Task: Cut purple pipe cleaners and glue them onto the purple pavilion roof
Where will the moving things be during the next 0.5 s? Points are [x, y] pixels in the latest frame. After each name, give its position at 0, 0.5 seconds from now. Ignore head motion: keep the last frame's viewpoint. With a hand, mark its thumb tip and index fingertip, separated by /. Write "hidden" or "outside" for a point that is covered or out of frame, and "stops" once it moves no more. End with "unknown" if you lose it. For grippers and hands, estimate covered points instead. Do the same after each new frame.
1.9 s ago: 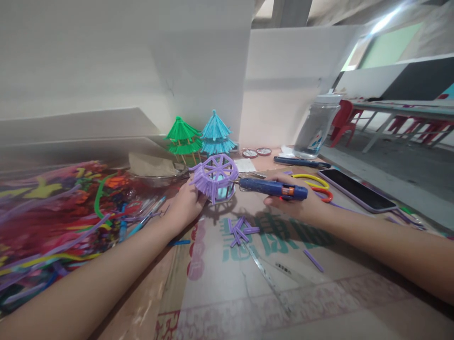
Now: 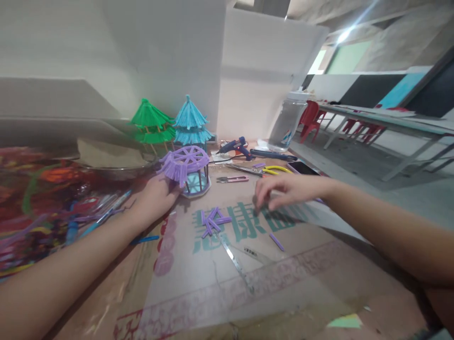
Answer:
short purple pipe cleaner piece: [277, 242] [251, 212]
right hand: [270, 213]/[260, 211] [252, 208]/[255, 213]

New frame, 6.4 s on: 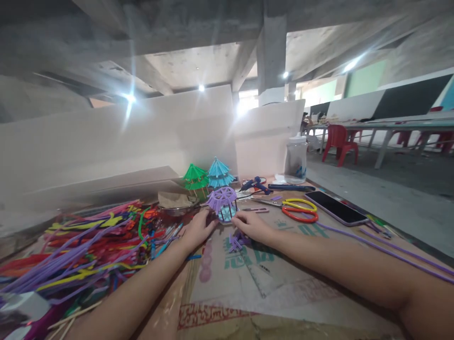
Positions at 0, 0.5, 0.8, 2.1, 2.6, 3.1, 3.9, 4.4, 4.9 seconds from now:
left hand: [217, 220]/[214, 216] [220, 217]/[219, 208] [220, 217]/[218, 213] [220, 221]/[221, 211] unknown
right hand: [232, 220]/[237, 228] [230, 229]/[232, 232] [231, 229]/[230, 224] [236, 223]/[231, 205] [239, 214]/[237, 204] [239, 206]/[240, 217] [233, 211]/[239, 222] [237, 206]/[241, 219] [235, 217]/[240, 220]

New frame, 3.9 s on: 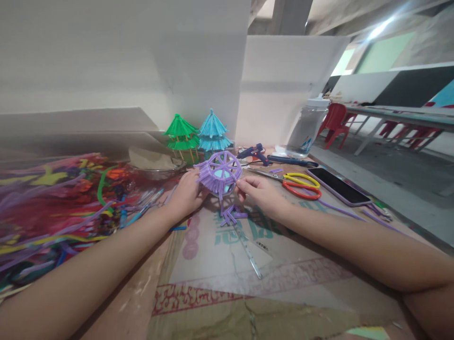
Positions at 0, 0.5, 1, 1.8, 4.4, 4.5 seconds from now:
blue hot glue gun: [253, 152] [253, 152] [253, 152] [253, 152] [273, 154] [271, 163]
right hand: [233, 181]/[238, 194] [238, 175]/[240, 190] [233, 188]/[238, 192] [230, 195]/[232, 200] [258, 165]/[260, 166] [257, 174]/[259, 173]

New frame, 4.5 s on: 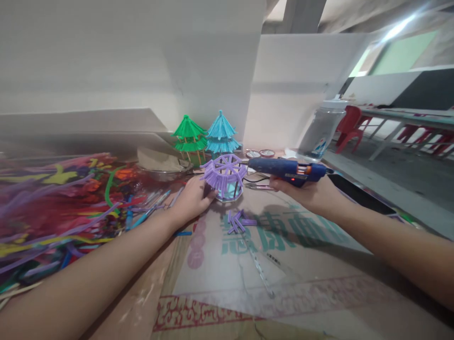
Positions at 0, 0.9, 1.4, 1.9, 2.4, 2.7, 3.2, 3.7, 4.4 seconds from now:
blue hot glue gun: [287, 169] [278, 185] [275, 191] [275, 191] [276, 189] [276, 188] [277, 187] [282, 186] [262, 151]
right hand: [270, 180]/[272, 179] [261, 196]/[259, 188] [261, 202]/[277, 200] [262, 201]/[277, 199] [261, 200]/[279, 199] [263, 198]/[276, 197] [262, 198]/[271, 194] [268, 197]/[278, 196] [260, 158]/[262, 158]

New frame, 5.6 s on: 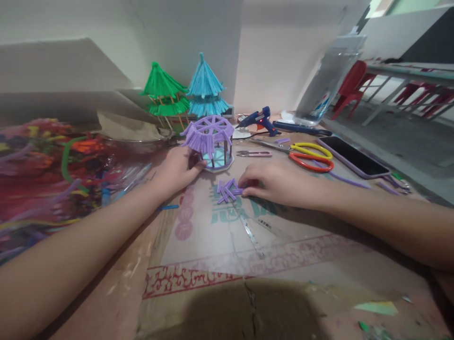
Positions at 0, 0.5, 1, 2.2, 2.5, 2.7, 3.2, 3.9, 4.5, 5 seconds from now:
short purple pipe cleaner piece: [238, 192] [242, 182] [247, 153] [234, 154] [232, 157] [230, 157] [227, 157] [225, 160] hidden hidden
right hand: [242, 192]/[240, 192] [245, 183]/[242, 184] [242, 160]/[243, 163] [230, 160]/[232, 170] [230, 161]/[234, 171] [230, 160]/[234, 168] [227, 161]/[232, 171] [220, 164]/[229, 175] [235, 169]/[226, 145] [234, 171]/[221, 140]

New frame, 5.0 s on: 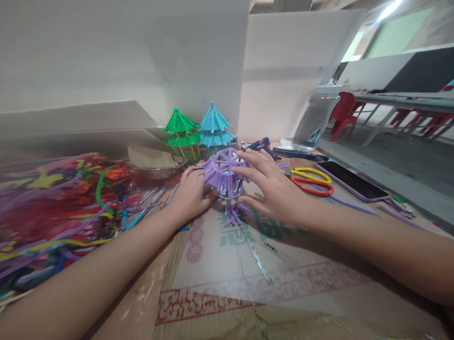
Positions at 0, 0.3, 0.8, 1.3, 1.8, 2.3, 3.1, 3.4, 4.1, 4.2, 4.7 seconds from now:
left hand: [216, 190]/[217, 176] [217, 190]/[217, 175] [217, 191]/[217, 175] [218, 190]/[216, 175] [217, 191]/[217, 176] [217, 191]/[217, 175] [218, 191]/[217, 176] [216, 191]/[217, 178] [215, 187]/[210, 188] [215, 187]/[211, 187] [215, 188]/[212, 184]
right hand: [240, 196]/[229, 171] [240, 196]/[230, 173] [240, 197]/[230, 170] [245, 191]/[236, 175] [242, 192]/[234, 175] [246, 192]/[237, 180] [246, 193]/[234, 179] [249, 197]/[253, 196] [238, 203]/[233, 209] [238, 198]/[235, 204] [236, 197]/[241, 199]

